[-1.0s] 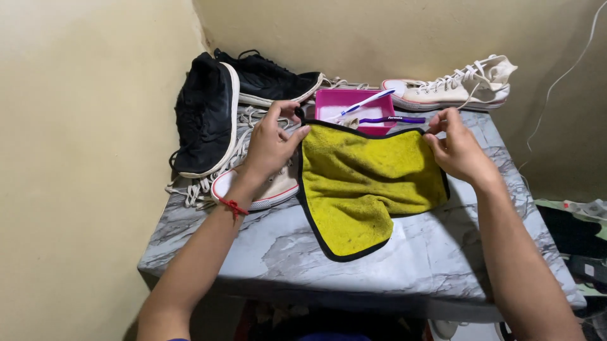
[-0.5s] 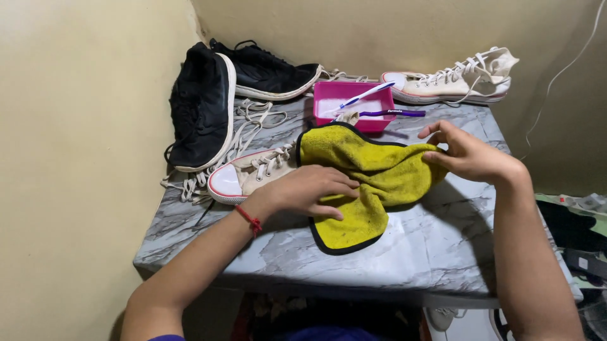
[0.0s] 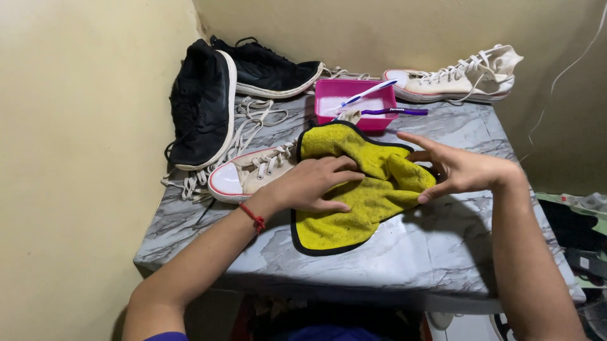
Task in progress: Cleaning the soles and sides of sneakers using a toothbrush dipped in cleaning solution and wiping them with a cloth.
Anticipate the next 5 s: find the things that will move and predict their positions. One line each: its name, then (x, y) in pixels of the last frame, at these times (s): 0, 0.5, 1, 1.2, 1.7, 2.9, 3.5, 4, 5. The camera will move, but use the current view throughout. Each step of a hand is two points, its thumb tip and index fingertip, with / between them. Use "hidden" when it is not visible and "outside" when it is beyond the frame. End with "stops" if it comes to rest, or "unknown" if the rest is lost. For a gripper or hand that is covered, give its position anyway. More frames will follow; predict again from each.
yellow cloth with black trim: (360, 188) (375, 195) (384, 191) (383, 193) (383, 199) (382, 206) stops
cream high-top sneaker: (261, 172) (261, 172) (261, 172) (285, 171) (295, 155) (324, 175) (346, 174) (348, 177) (350, 179)
left hand: (350, 211)/(362, 177) (351, 214)/(366, 188) (295, 141)/(311, 119) (307, 157)/(312, 138) (292, 137)/(308, 130) (318, 155)/(338, 148) (342, 139)/(345, 148) (333, 156)/(336, 154) (318, 152)/(316, 138)
right hand: (418, 202)/(395, 133) (417, 158)/(410, 142) (404, 200)/(401, 156) (382, 186)/(376, 156) (377, 222)/(373, 177) (397, 173)/(379, 152) (412, 149)/(397, 148) (417, 148)/(404, 152) (421, 158)/(419, 148)

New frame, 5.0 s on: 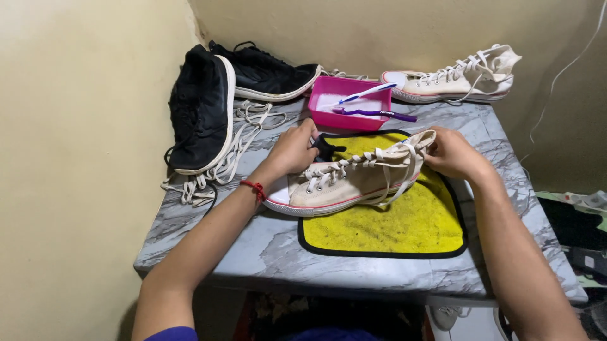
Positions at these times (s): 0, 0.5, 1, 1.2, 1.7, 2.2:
cream high-top sneaker: (349, 180) (347, 180) (347, 183) (358, 185) (367, 189) (363, 161)
left hand: (317, 153)/(315, 139) (327, 158)/(325, 155) (318, 162)/(319, 154) (308, 161)/(312, 156) (297, 147)/(294, 147) (311, 135)/(296, 149)
right hand: (420, 157)/(418, 147) (433, 146)/(428, 137) (412, 161)/(403, 162) (433, 151)/(424, 160) (436, 147)/(410, 147) (439, 143)/(414, 138)

